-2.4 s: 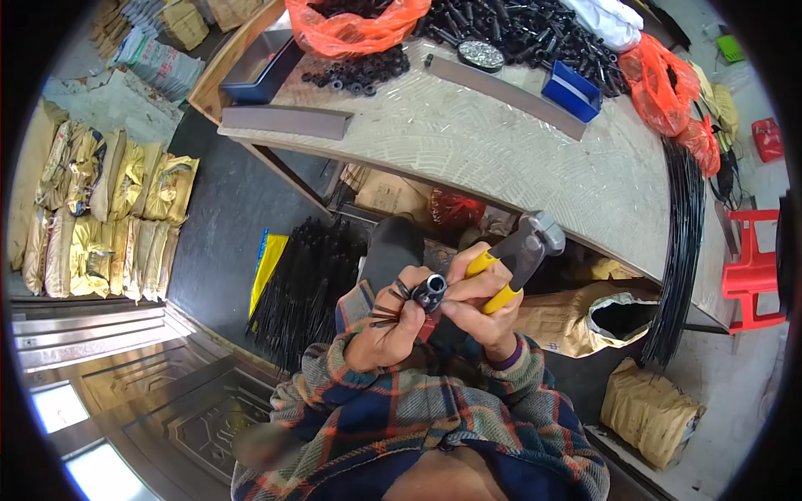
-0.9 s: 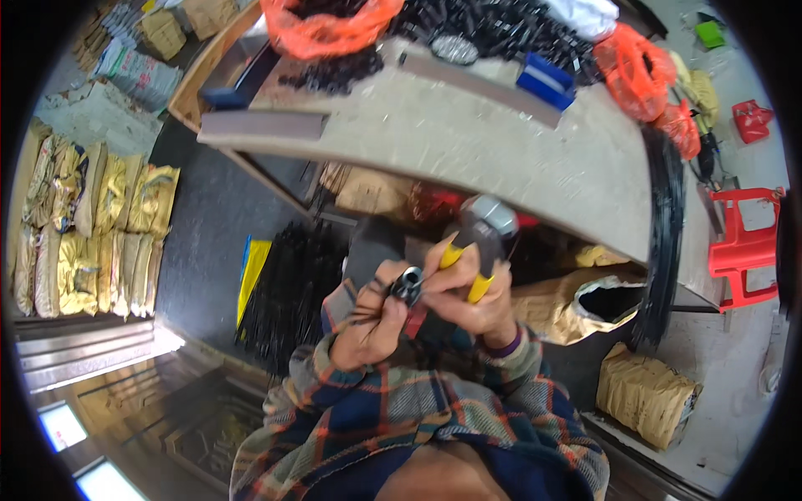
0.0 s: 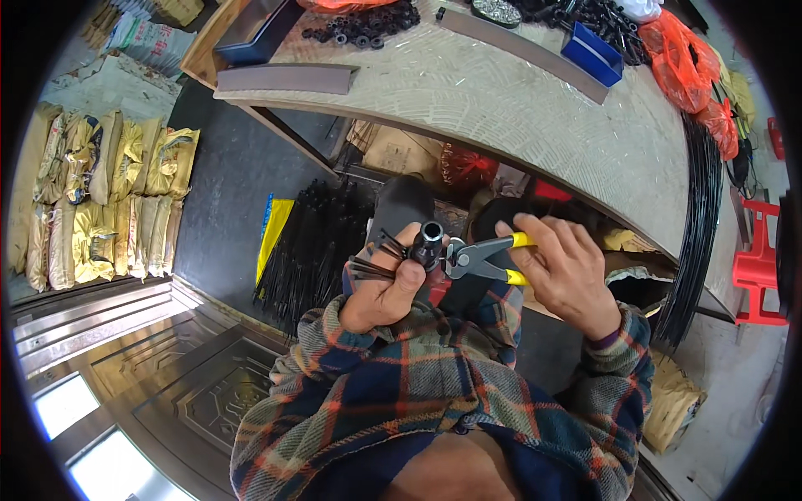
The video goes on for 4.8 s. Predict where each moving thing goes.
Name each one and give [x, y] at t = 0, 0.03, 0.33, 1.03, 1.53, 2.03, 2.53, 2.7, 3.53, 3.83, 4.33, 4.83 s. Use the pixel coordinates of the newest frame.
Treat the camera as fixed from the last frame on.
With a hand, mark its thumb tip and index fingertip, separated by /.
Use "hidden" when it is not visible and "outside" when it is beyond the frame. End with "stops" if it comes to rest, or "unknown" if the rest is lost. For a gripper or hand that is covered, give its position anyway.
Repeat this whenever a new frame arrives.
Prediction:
yellow-handled pliers: [506, 259] [508, 256] [511, 250] [499, 246] [496, 257] [518, 281] [503, 263] [533, 173] [564, 125] stops
black umbrella rib assembly with runner: [411, 257] [413, 255] [414, 251] [402, 249] [407, 251] [407, 264] [407, 244] [412, 211] [558, 235] [467, 257] [479, 248] [421, 209]
left hand: [419, 262]/[443, 239] [424, 263]/[446, 237] [428, 261]/[447, 228] [404, 259]/[424, 217] [420, 260]/[444, 227] [404, 277]/[452, 255] [417, 248]/[445, 226] [430, 225]/[436, 205] [472, 234]/[477, 214] [470, 259]/[479, 240] [476, 243]/[481, 235] [439, 225]/[448, 209]
right hand: [532, 258]/[514, 237] [534, 254]/[515, 228] [539, 247]/[518, 208] [526, 247]/[506, 210] [526, 270]/[513, 246] [538, 308]/[531, 296] [517, 284]/[510, 266] [534, 204]/[541, 176] [519, 222]/[515, 230] [431, 264]/[436, 238] [468, 258]/[494, 247] [409, 76]/[413, 73]

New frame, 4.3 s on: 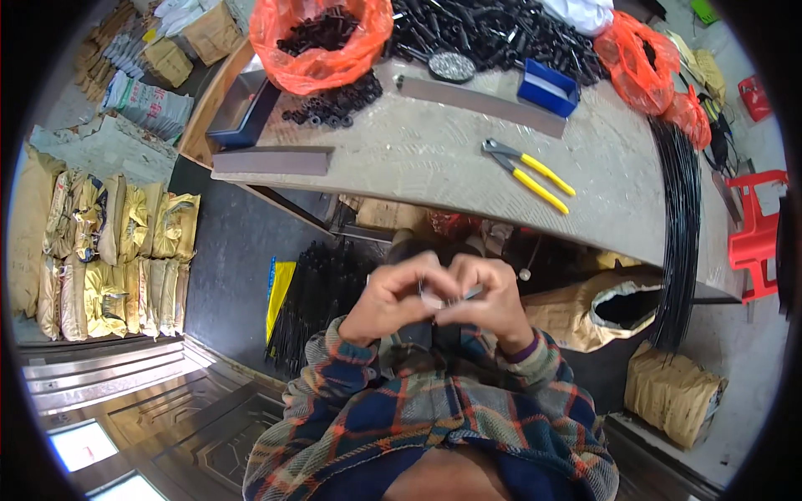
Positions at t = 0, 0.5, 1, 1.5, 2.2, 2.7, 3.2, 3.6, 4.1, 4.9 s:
black umbrella rib assembly with runner: [445, 303] [393, 276] [384, 264] [478, 244] [514, 246] [494, 245] [494, 249] [449, 281] [412, 313] [405, 310]
black plastic notched ring: hidden hidden [364, 126] [498, 214] [528, 217] [515, 216] [501, 226] [452, 264] [414, 302] [407, 301]
left hand: [440, 300]/[444, 293] [408, 288]/[416, 273] [402, 274]/[407, 259] [497, 249]/[497, 225] [526, 245]/[524, 227] [502, 239]/[495, 205] [494, 247]/[491, 215] [448, 278]/[449, 256] [405, 314]/[414, 291] [403, 311]/[406, 293]
right hand: [437, 312]/[460, 299] [374, 154]/[377, 149] [372, 136]/[374, 124] [514, 228]/[515, 208] [528, 244]/[543, 215] [526, 226]/[529, 211] [506, 243]/[526, 211] [453, 289]/[461, 278] [412, 325]/[427, 305] [408, 316]/[422, 284]

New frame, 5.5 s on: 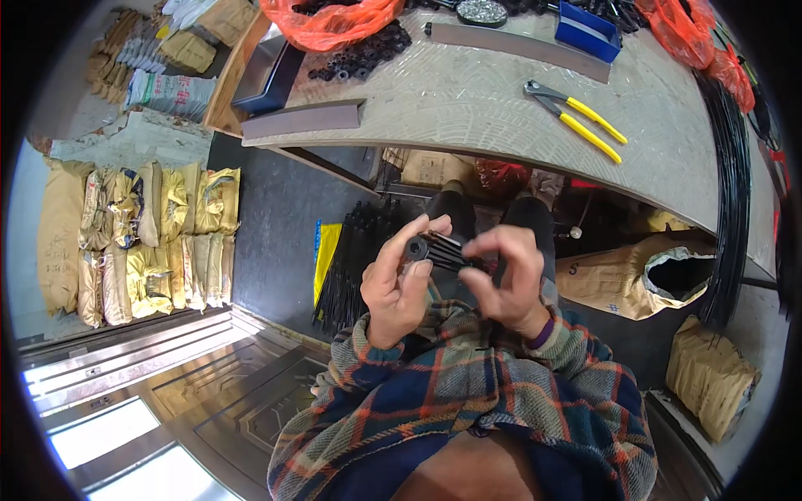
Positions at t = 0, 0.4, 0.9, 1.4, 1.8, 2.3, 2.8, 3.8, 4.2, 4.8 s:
yellow-handled pliers: [570, 114] [570, 114] [570, 114] [568, 111] [579, 106] [543, 200] [537, 258] [552, 310] [555, 318] [522, 257]
black umbrella rib assembly with runner: [446, 254] [444, 273] [456, 273] [441, 255] [437, 253] [441, 246] [442, 267] [470, 298] [474, 300] [456, 253]
black plastic notched ring: [416, 249] [433, 265] [448, 264] [438, 243] [434, 239] [438, 234] [443, 257] [477, 291] [481, 294] [457, 244]
left hand: [428, 254]/[421, 214] [451, 277]/[443, 242] [477, 290]/[474, 261] [426, 250]/[471, 236] [418, 260]/[462, 250] [414, 243]/[462, 238] [430, 273]/[464, 224] [486, 335]/[518, 270] [487, 335]/[523, 276] [451, 260]/[480, 219]
right hand: [458, 263]/[471, 232] [456, 263]/[451, 249] [496, 260]/[491, 201] [557, 137]/[576, 125] [574, 113]/[592, 114] [549, 198]/[522, 180] [547, 258]/[549, 239] [574, 336]/[555, 314] [572, 328]/[543, 302] [526, 272]/[525, 251]

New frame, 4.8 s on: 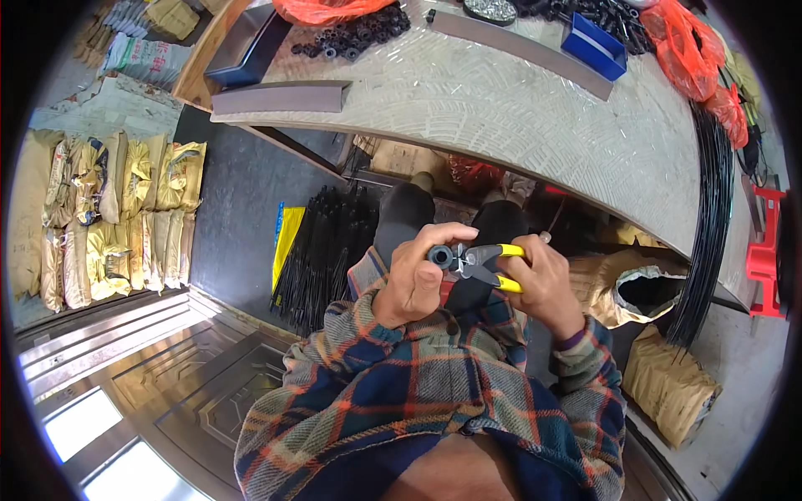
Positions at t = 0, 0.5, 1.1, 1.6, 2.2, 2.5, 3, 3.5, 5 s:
yellow-handled pliers: [497, 266] [547, 20] outside [501, 194] [598, 279] [581, 297] [573, 283] [506, 275] [538, 295]
black umbrella rib assembly with runner: [439, 266] [445, 249] [424, 229] [438, 250] [476, 311] [486, 315] [484, 306] [414, 274] [433, 284]
black plastic notched ring: [440, 256] [448, 241] [427, 224] [441, 245] [479, 302] [487, 307] [485, 297] [414, 264] [433, 274]
left hand: [437, 277]/[464, 229] [437, 250]/[474, 226] [412, 225]/[460, 211] [435, 251]/[474, 202] [473, 319]/[508, 278] [481, 327]/[502, 292] [485, 321]/[501, 278] [397, 286]/[446, 252] [412, 292]/[467, 266]
right hand: [501, 282]/[503, 262] [526, 48]/[531, 47] [492, 5]/[503, 2] [478, 214]/[477, 200] [525, 295]/[523, 287] [501, 320]/[500, 304] [497, 307]/[494, 292] [494, 266]/[502, 262] [557, 325]/[536, 310]

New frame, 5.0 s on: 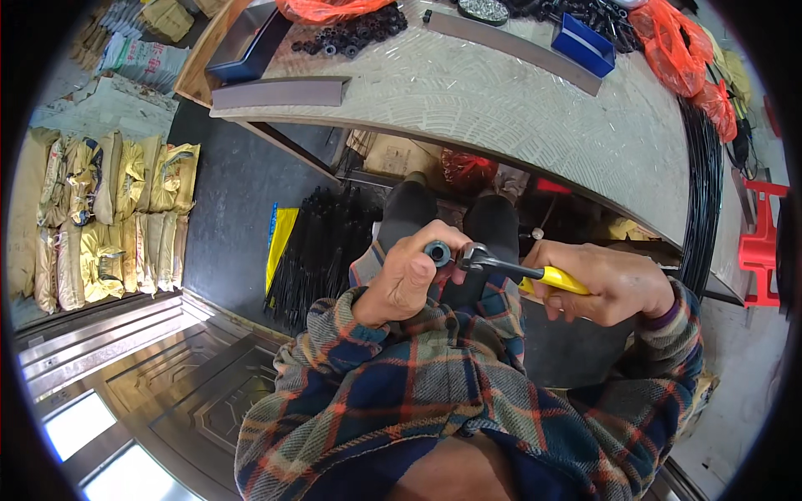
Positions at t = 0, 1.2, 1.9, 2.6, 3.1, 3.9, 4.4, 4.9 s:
yellow-handled pliers: [539, 276] [602, 142] stops
black umbrella rib assembly with runner: [437, 263] [315, 218] hidden hidden hidden hidden hidden hidden
bunch of thin black umbrella ribs: hidden hidden [702, 214] [711, 208] [756, 163] [725, 92] [641, 24] [604, 33]
left hand: [419, 266]/[468, 249] [330, 219]/[312, 198] [422, 234]/[423, 212] [430, 233]/[428, 210] [428, 231]/[426, 208] [484, 200]/[489, 193] [684, 24]/[668, 30] [618, 8]/[622, 32]
right hand: [559, 304]/[538, 290] [661, 197]/[682, 188] [709, 208]/[712, 210] [704, 207]/[708, 211] [755, 170]/[758, 175] [710, 101]/[712, 109] [626, 120]/[624, 111] [622, 73]/[600, 78]

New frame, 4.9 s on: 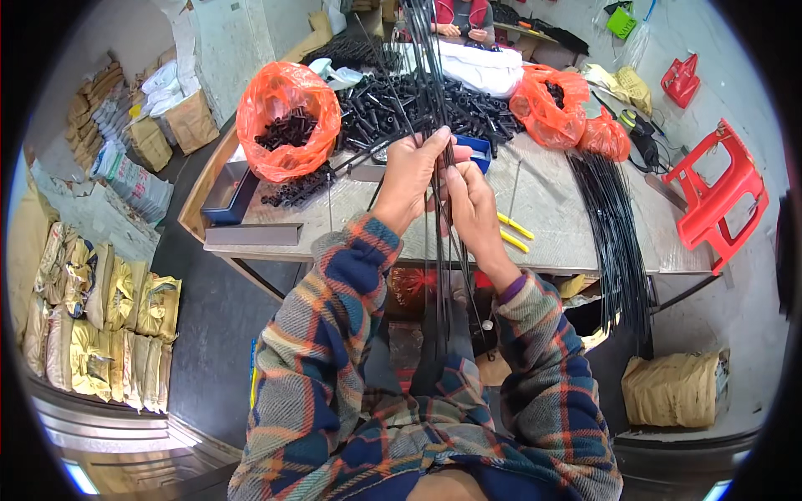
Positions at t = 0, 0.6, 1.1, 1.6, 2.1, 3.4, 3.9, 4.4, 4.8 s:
bunch of thin black umbrella ribs: [437, 150] [416, 163] [456, 164] [449, 160] [469, 165] [387, 142] [457, 167] [450, 177] [464, 179]
left hand: [442, 127]/[453, 141] [430, 126]/[436, 140] [450, 124]/[468, 139] [448, 130]/[459, 119] [459, 151]/[471, 149] [390, 112]/[405, 129] [449, 134]/[445, 137] [441, 131]/[462, 140] [473, 166]/[482, 158]
right hand: [452, 171]/[444, 181] [580, 130]/[563, 149] [475, 145]/[472, 160] [447, 203]/[438, 207] [472, 179]/[461, 173] [611, 170]/[600, 167] [463, 182]/[459, 188] [455, 219]/[449, 219] [462, 214]/[451, 210]

